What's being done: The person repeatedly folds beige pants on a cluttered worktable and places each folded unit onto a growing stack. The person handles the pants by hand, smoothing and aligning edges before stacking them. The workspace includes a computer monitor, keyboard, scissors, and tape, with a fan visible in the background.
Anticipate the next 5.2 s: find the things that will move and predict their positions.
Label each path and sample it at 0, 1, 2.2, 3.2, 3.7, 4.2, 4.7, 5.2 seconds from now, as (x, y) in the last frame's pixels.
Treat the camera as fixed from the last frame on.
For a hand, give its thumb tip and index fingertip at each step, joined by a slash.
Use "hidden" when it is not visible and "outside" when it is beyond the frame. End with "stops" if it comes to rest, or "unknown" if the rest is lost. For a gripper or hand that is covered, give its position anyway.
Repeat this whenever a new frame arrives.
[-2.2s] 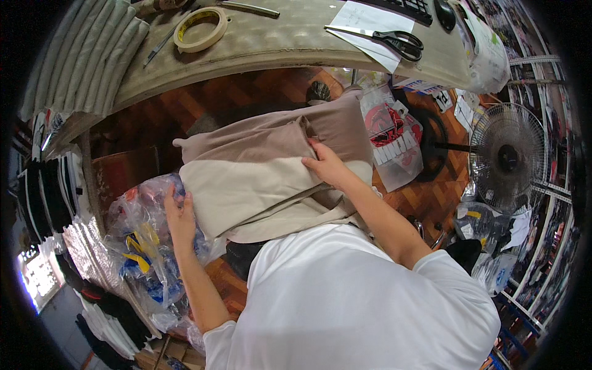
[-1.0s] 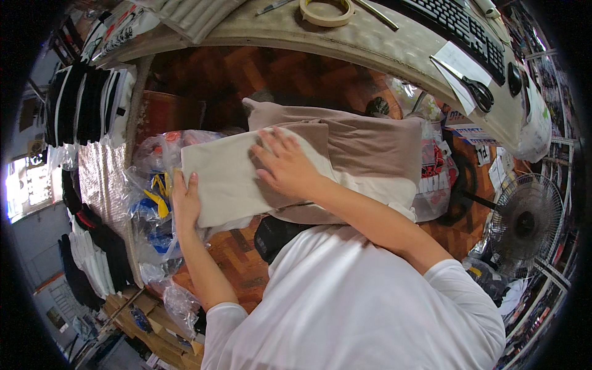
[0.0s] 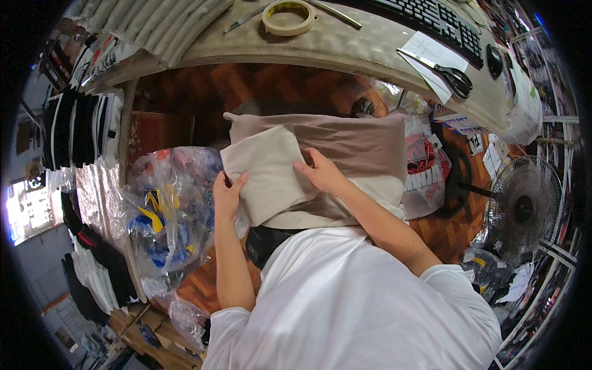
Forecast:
beige garment: (268, 173) (268, 102) hidden hidden hidden hidden hidden hidden
beige garment: (352, 155) (352, 155) (325, 151) (336, 179) (328, 179) (335, 174) (350, 170) (342, 193)
left hand: (247, 175)/(237, 168) (241, 141)/(209, 99) (316, 203)/(328, 181) (236, 191)/(236, 188) (242, 199)/(239, 191) (227, 177)/(227, 171) (212, 168)/(207, 159) (181, 205)/(180, 198)
right hand: (299, 161)/(301, 149) (384, 84)/(337, 63) (405, 184)/(404, 176) (392, 236)/(391, 232) (348, 235)/(355, 227) (409, 242)/(411, 235) (444, 216)/(449, 201) (446, 225)/(448, 213)

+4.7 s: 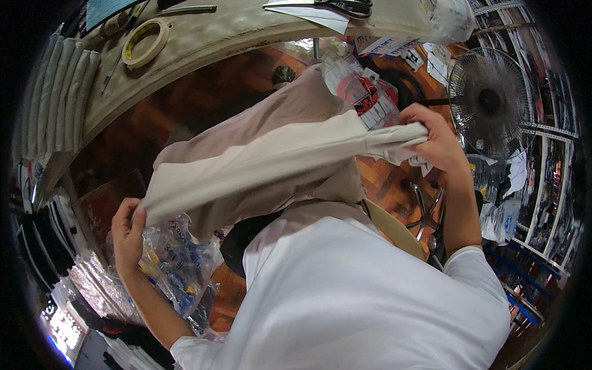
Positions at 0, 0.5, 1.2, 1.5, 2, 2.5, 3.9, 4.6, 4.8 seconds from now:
beige garment: (268, 155) (279, 179) (262, 152) (241, 85) (242, 129) (258, 159) (268, 151) (254, 142) (247, 146)
left hand: (151, 220)/(145, 214) (152, 263)/(149, 257) (145, 193)/(142, 185) (82, 192)/(83, 188) (96, 209)/(93, 210) (152, 241)/(147, 243) (300, 145)/(302, 143) (175, 137)/(180, 126) (173, 137)/(176, 123)
right hand: (399, 152)/(398, 133) (410, 157)/(406, 144) (381, 106)/(379, 104) (407, 56)/(411, 53) (400, 69)/(405, 65) (396, 130)/(401, 127) (367, 145)/(368, 139) (304, 65)/(312, 55) (300, 53)/(305, 41)

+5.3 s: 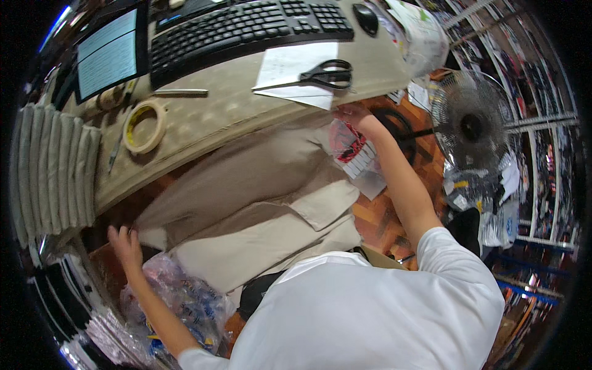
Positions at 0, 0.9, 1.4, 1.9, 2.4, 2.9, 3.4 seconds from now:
beige garment: (248, 199) (266, 216) (266, 225) (259, 226) (255, 217) (258, 218) (240, 240)
left hand: (135, 230)/(131, 228) (164, 262)/(167, 251) (165, 278)/(160, 262) (143, 273)/(142, 264) (135, 257)/(132, 252) (182, 263)/(187, 255) (144, 289)/(135, 280)
right hand: (338, 118)/(337, 112) (357, 142)/(357, 139) (359, 158)/(354, 158) (336, 157)/(330, 160) (352, 134)/(352, 130) (333, 160)/(335, 147) (316, 161)/(314, 145)

